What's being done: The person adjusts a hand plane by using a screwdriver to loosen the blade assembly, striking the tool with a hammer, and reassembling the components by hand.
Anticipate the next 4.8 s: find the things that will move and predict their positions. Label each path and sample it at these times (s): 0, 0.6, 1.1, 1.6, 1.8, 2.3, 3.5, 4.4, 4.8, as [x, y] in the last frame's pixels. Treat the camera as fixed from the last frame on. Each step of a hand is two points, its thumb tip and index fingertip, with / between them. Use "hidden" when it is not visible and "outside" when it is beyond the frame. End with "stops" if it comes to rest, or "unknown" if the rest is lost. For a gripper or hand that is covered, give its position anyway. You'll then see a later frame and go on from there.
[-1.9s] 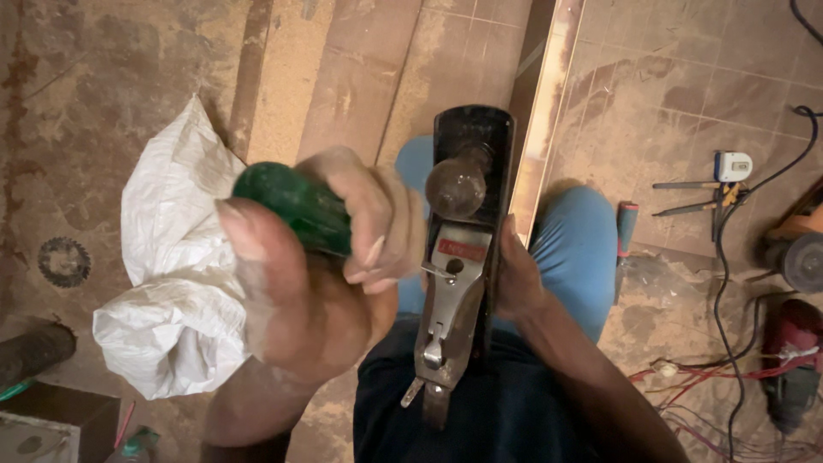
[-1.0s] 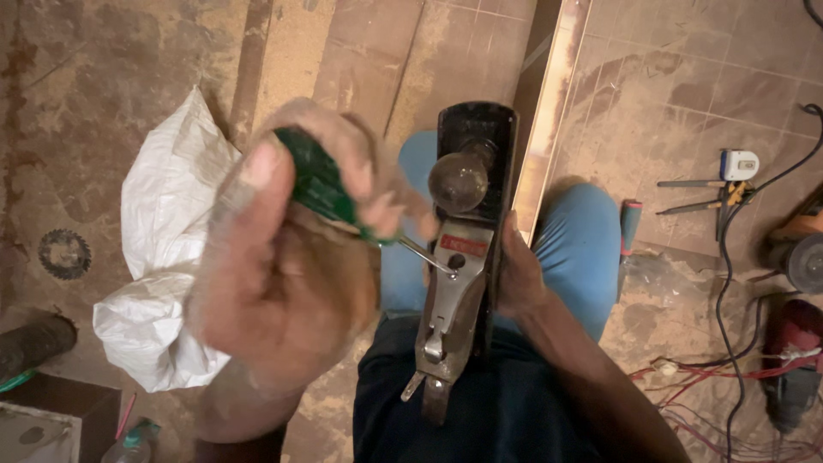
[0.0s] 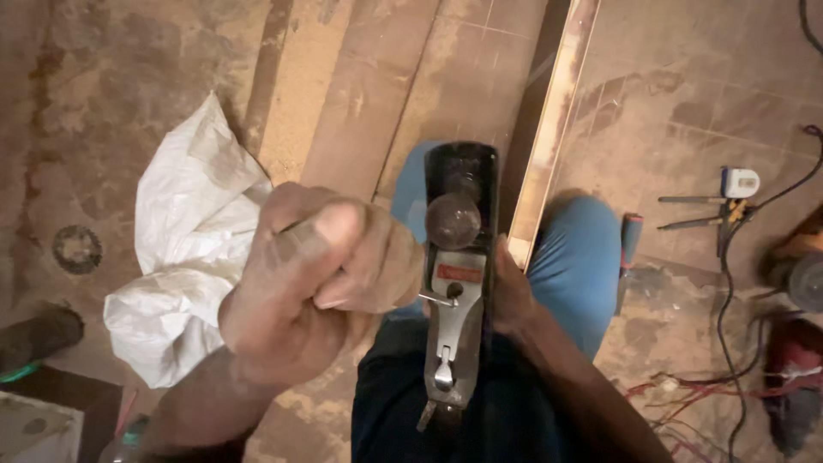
metal hand plane: [457, 286] [454, 291] [451, 292] [442, 301] [440, 306] [507, 266] [442, 232] [475, 163] [490, 132]
green-handled screwdriver: [422, 293] [376, 250] [345, 315] [362, 282] [387, 262] [320, 175] [342, 212] stops
wooden-handled hammer: hidden hidden hidden hidden outside outside outside outside [659, 62]
left hand: [321, 219]/[323, 306] [369, 200]/[372, 281] [398, 382]/[342, 364] [402, 386]/[353, 325] [412, 331]/[373, 318] [332, 169]/[324, 177] [522, 283]/[528, 251] [488, 106]/[466, 70] [449, 178]/[430, 120]
right hand: [505, 236]/[435, 247] [499, 242]/[433, 256] [493, 239]/[434, 247] [480, 248]/[422, 266] [475, 242]/[416, 273] [560, 213]/[464, 225] [558, 174]/[528, 181] [633, 3]/[646, 5] [652, 158]/[636, 152]

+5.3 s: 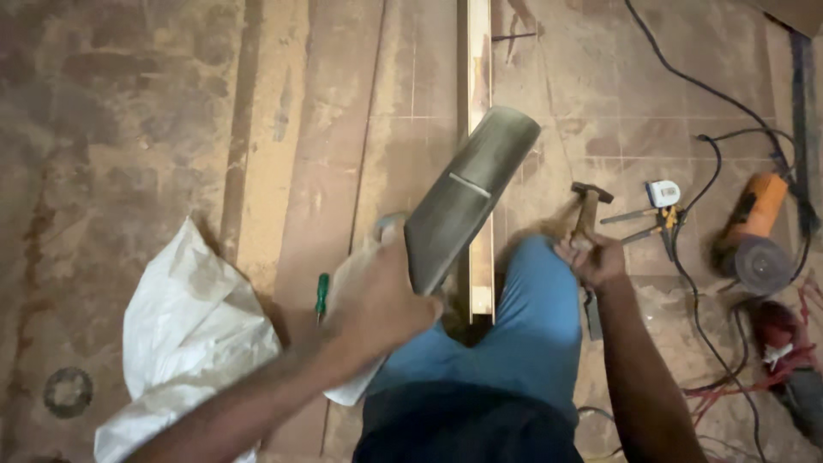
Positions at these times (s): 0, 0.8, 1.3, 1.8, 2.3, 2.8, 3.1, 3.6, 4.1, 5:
metal hand plane: [444, 234] [425, 335] [398, 336] [430, 317] [451, 355] [423, 301] [434, 325] [458, 303] [474, 305] [534, 378]
wooden-handled hammer: [585, 223] [632, 251] outside hidden hidden hidden hidden outside outside outside
left hand: [441, 296]/[402, 218] [457, 372]/[406, 346] [375, 449]/[432, 344] [436, 393]/[489, 337] [437, 421]/[504, 388] [419, 351]/[453, 349] [425, 389]/[471, 359] [448, 382]/[402, 312] [463, 382]/[414, 309] [555, 452]/[498, 337]
right hand: [591, 230]/[576, 228] [604, 215]/[597, 214] [623, 302]/[616, 290] [503, 440]/[491, 440] outside/[489, 414] [491, 452]/[476, 409] [575, 439]/[530, 432] [668, 390]/[623, 401] [610, 361]/[576, 342] [572, 325]/[550, 331]

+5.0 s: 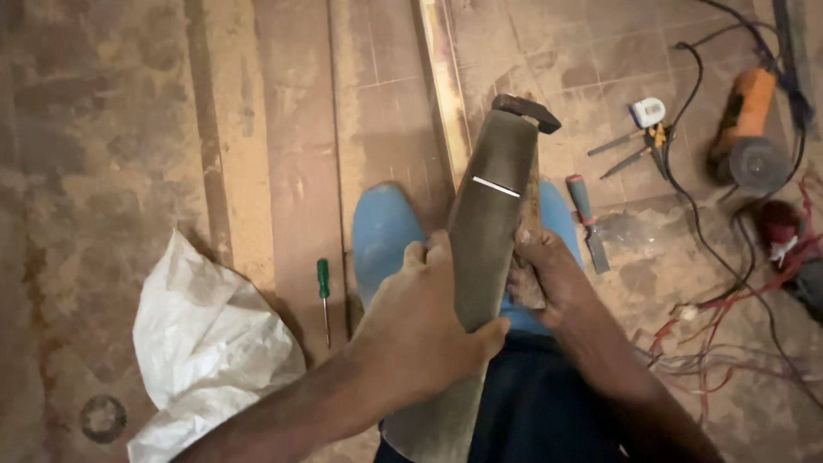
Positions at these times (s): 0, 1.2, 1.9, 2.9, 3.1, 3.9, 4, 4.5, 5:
metal hand plane: [473, 270] [464, 266] [379, 258] [310, 240] [308, 240] [302, 239] [315, 247] [354, 192] [373, 241]
wooden-handled hammer: [531, 193] [548, 175] [546, 300] [585, 221] [465, 321] [530, 248] [509, 275] [656, 194] [665, 182]
left hand: [503, 327]/[437, 246] [481, 307]/[427, 268] [396, 313]/[424, 261] [321, 279]/[365, 223] [322, 283]/[365, 227] [333, 244]/[350, 218] [334, 254]/[357, 231] [358, 273]/[330, 243] [356, 290]/[326, 253]
right hand: [521, 230]/[506, 244] [498, 233]/[509, 237] [580, 366]/[560, 379] [586, 337]/[569, 346] [545, 385]/[524, 369] [559, 339]/[544, 348] [529, 354]/[523, 362] [673, 247]/[644, 261] [682, 243]/[653, 257]

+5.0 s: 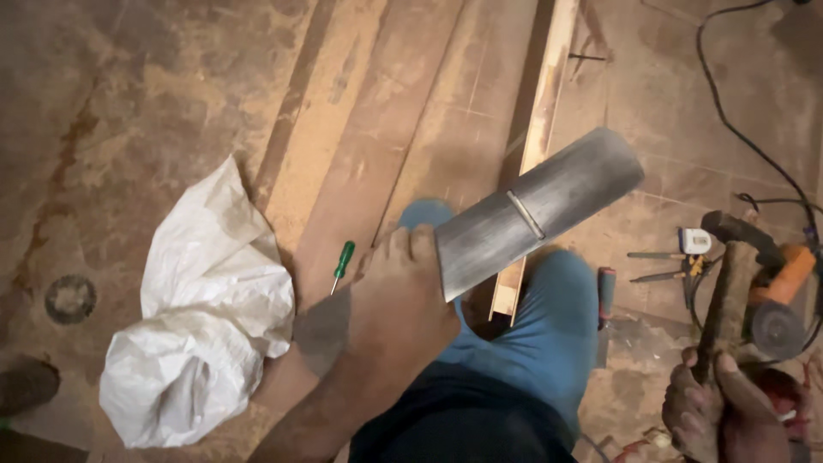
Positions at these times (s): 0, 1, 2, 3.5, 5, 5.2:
metal hand plane: [473, 244] [479, 226] [552, 285] [564, 300] [545, 279] [542, 282]
wooden-handled hammer: [727, 302] [625, 252] [634, 266] stops
left hand: [435, 282]/[425, 236] [458, 273]/[432, 251] [581, 344]/[515, 285] [615, 324]/[594, 235] [527, 320]/[534, 329] [489, 300]/[480, 288]
right hand: [724, 363]/[689, 364] [618, 247]/[610, 252] [606, 252]/[561, 234] [613, 271]/[561, 258] [539, 305]/[542, 303] [540, 305]/[541, 307]

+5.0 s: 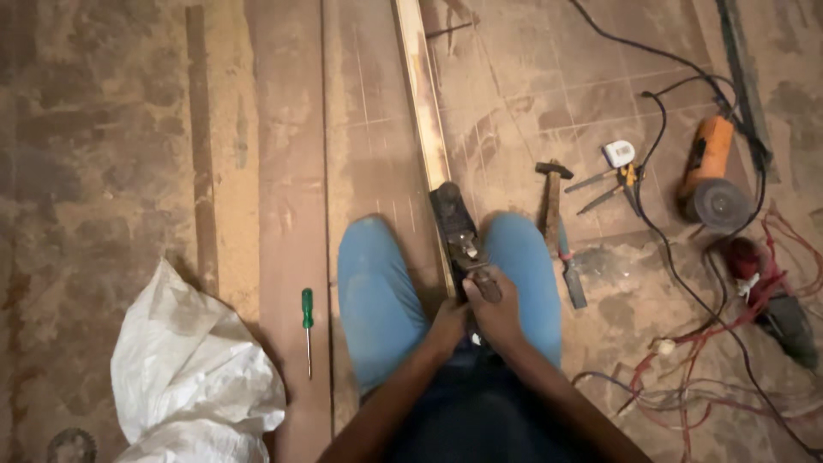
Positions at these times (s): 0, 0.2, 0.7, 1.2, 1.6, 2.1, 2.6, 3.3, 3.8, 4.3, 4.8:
metal hand plane: [464, 257] [464, 260] [456, 248] [461, 241] [483, 255] [566, 303] [563, 340] [453, 293] [449, 323] [452, 321] [440, 244]
left hand: [476, 298]/[487, 303] [432, 295]/[423, 287] [420, 228]/[409, 208] [439, 182]/[413, 151] [405, 228]/[386, 211] [445, 284]/[426, 285] [437, 251]/[412, 223] [448, 222]/[443, 225] [444, 232]/[436, 243] [440, 229]/[433, 236] [426, 181]/[426, 190]
right hand: [468, 284]/[471, 280] [471, 282]/[474, 283] [462, 259]/[465, 259] [492, 247]/[491, 247] [505, 267]/[507, 266] [605, 338]/[604, 325] [603, 387]/[595, 370] [464, 337]/[458, 324] [468, 377]/[467, 365] [468, 361]/[470, 352] [458, 298]/[462, 291]

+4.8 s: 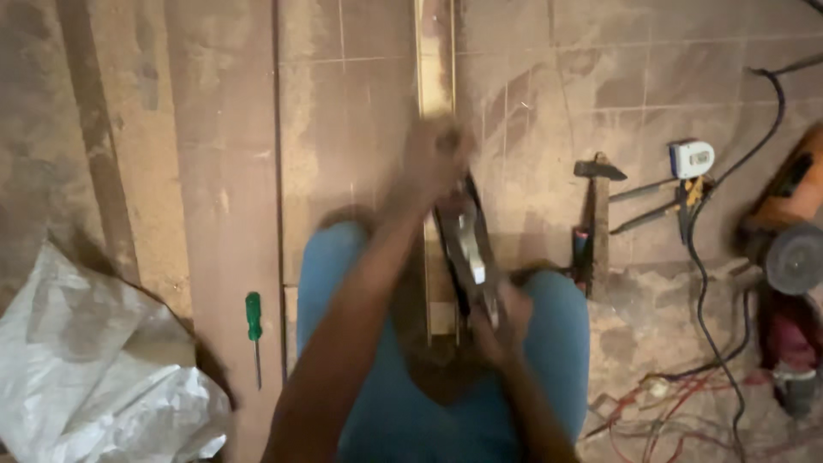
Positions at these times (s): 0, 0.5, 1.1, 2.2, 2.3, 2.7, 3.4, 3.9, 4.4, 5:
metal hand plane: [465, 238] [466, 238] [469, 179] [455, 326] [451, 349] [450, 340] [466, 361] [608, 341] [608, 358] [621, 357]
left hand: [464, 147]/[462, 158] [469, 150]/[461, 157] [485, 67]/[480, 70] [473, 247]/[461, 252] [470, 254]/[460, 256] [460, 248]/[449, 259] [477, 260]/[470, 248] [484, 313]/[469, 260] [490, 283]/[473, 229] [490, 367]/[469, 314]
right hand: [474, 305]/[480, 295] [469, 320]/[474, 306] [470, 238]/[469, 237] [465, 364]/[470, 352] [461, 376]/[467, 364] [463, 398]/[465, 389] [473, 411]/[473, 405] [639, 435]/[638, 413] [636, 438]/[633, 418] [643, 448]/[643, 419]

